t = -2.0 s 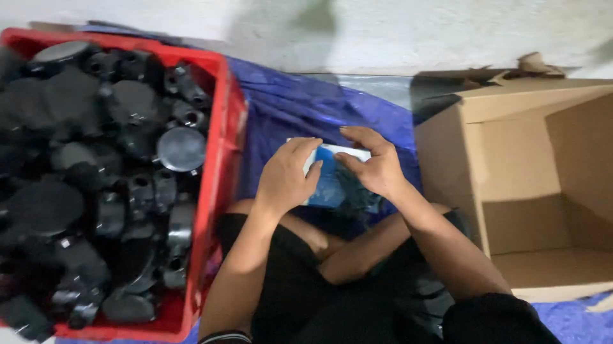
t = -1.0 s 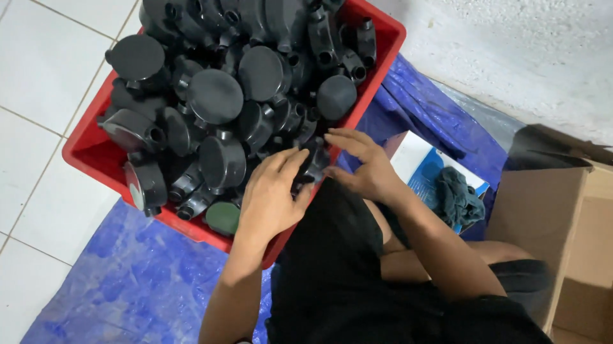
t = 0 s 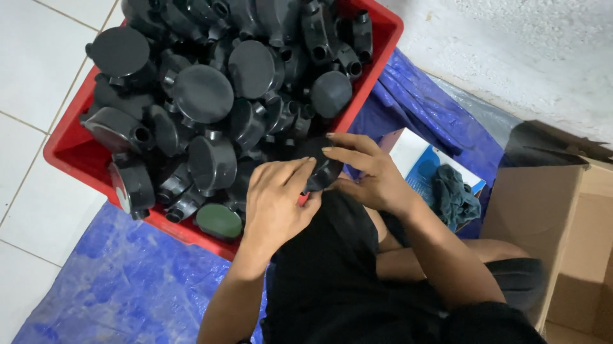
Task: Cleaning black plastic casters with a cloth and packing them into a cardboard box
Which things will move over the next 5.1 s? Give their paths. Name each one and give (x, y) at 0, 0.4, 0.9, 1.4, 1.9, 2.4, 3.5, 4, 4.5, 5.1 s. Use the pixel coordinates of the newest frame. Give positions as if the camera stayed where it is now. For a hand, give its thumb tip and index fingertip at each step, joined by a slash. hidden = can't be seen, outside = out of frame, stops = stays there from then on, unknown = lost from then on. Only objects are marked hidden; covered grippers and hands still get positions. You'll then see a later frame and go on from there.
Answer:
round black plastic caster: (317, 163) (365, 166) (427, 170) (440, 179) (405, 181) (414, 185) (408, 188) stops
dark teal cloth: (455, 197) (455, 197) (455, 197) (456, 191) (457, 186) (454, 188) (430, 193) (433, 188) (430, 195) (430, 194)
left hand: (315, 191)/(314, 163) (375, 194)/(382, 166) (449, 195)/(469, 173) (461, 211)/(466, 159) (412, 205)/(425, 157) (421, 205)/(439, 160) (426, 210)/(439, 169) (412, 206)/(436, 170) (404, 195)/(429, 166) (418, 203)/(433, 162)
right hand: (325, 185)/(323, 150) (385, 186)/(392, 156) (466, 195)/(485, 172) (484, 203)/(494, 196) (441, 203)/(461, 183) (468, 203)/(479, 182) (425, 201)/(445, 177) (439, 189)/(443, 173) (428, 199)/(425, 185) (444, 189)/(449, 174)

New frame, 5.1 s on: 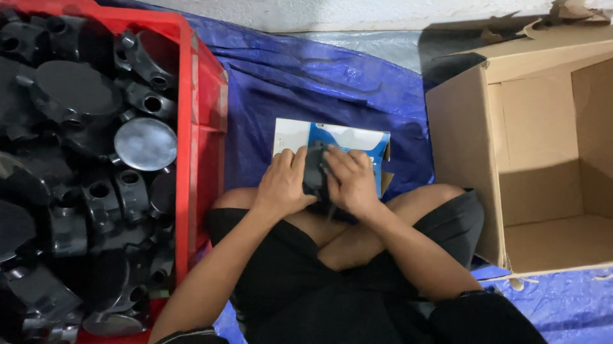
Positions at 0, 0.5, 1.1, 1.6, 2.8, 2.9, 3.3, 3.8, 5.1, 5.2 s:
dark teal cloth: (329, 175) (328, 176) (328, 177) (325, 176) (356, 177) (359, 177) (346, 174) (330, 170) (328, 157) (328, 160)
left hand: (313, 194)/(305, 147) (309, 194)/(306, 145) (313, 194)/(311, 150) (309, 194)/(310, 145) (308, 193)/(304, 141) (304, 186)/(303, 140) (313, 193)/(305, 142) (314, 189)/(311, 145) (312, 190)/(318, 143) (316, 190)/(318, 146)
right hand: (328, 170)/(324, 154) (318, 190)/(311, 174) (325, 169)/(322, 155) (322, 174)/(317, 160) (319, 189)/(309, 174) (314, 195)/(302, 181) (318, 184)/(306, 171) (329, 164)/(327, 148) (316, 182)/(307, 166) (325, 173)/(317, 156)

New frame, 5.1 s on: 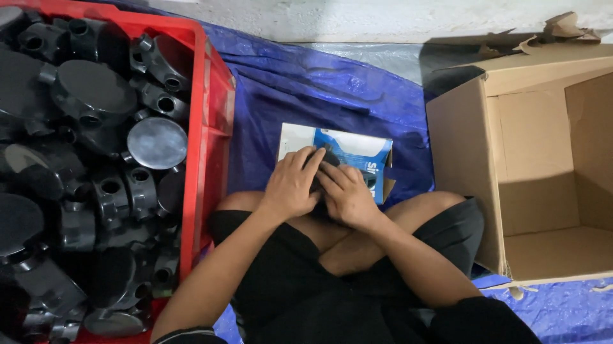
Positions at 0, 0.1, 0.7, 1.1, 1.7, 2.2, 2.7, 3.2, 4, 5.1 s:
dark teal cloth: (333, 162) (333, 165) (334, 182) (334, 193) (330, 182) (334, 181) (333, 178) (337, 165) (340, 163) (341, 173)
right hand: (321, 187)/(313, 171) (330, 178)/(322, 161) (325, 190)/(317, 175) (334, 174)/(327, 160) (331, 181)/(319, 170) (334, 171)/(332, 158) (331, 171)/(329, 156) (316, 193)/(309, 178) (327, 179)/(321, 161) (336, 166)/(334, 155)

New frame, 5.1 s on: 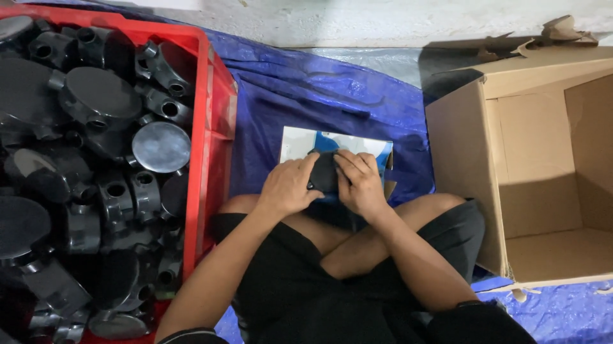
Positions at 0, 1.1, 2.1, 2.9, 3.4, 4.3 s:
dark teal cloth: (341, 175) (372, 179) (337, 166) (341, 169) (347, 170) (345, 180)
left hand: (320, 194)/(317, 153) (316, 198)/(315, 153) (311, 192)/(317, 152) (302, 194)/(311, 135) (298, 190)/(312, 136) (327, 188)/(319, 144)
right hand: (337, 168)/(334, 157) (329, 192)/(318, 179) (334, 185)/(322, 169) (311, 197)/(312, 163) (313, 210)/(304, 180) (345, 166)/(341, 150)

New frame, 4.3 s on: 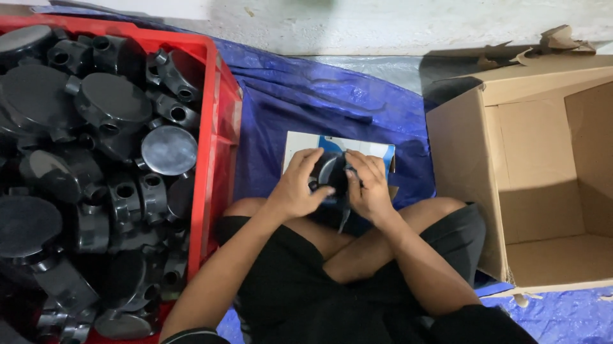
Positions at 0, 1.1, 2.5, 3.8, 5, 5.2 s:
dark teal cloth: (348, 183) (337, 193) (347, 183) (344, 193) (349, 189) (353, 187)
left hand: (330, 191)/(322, 148) (324, 188)/(329, 154) (322, 181)/(325, 155) (331, 188)/(321, 158) (331, 187)/(330, 159) (335, 197)/(335, 164)
right hand: (348, 170)/(344, 153) (343, 181)/(338, 164) (347, 173)/(347, 159) (337, 185)/(337, 169) (334, 184)/(344, 165) (331, 188)/(353, 162)

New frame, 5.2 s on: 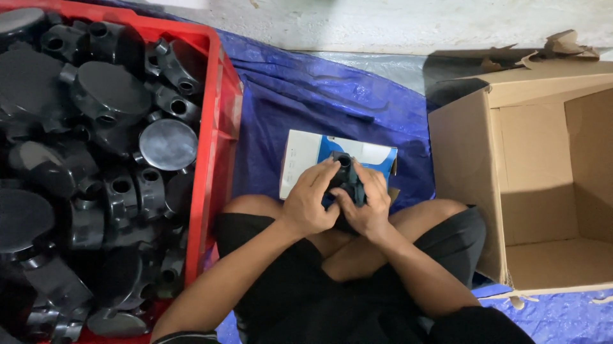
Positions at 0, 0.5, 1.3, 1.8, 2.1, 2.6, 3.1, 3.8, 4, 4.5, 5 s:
round black plastic caster: (340, 176) (342, 178) (332, 181) (330, 179) (332, 177) (330, 175) (333, 178) (335, 177) (339, 178) (333, 187) (332, 181)
left hand: (337, 197)/(338, 164) (330, 191)/(337, 154) (332, 187)/(334, 165) (333, 186)/(330, 162) (330, 189)/(330, 162) (325, 188)/(328, 158) (330, 193)/(332, 165) (324, 194)/(320, 170) (337, 189)/(330, 173) (313, 193)/(334, 161) (325, 187)/(323, 169)
right hand: (333, 188)/(356, 162) (337, 185)/(354, 160) (341, 188)/(343, 174) (343, 192)/(343, 172) (352, 181)/(346, 164) (348, 184)/(341, 170) (362, 173)/(352, 165) (339, 187)/(351, 169) (330, 189)/(354, 167) (324, 199)/(335, 173) (338, 187)/(347, 173)

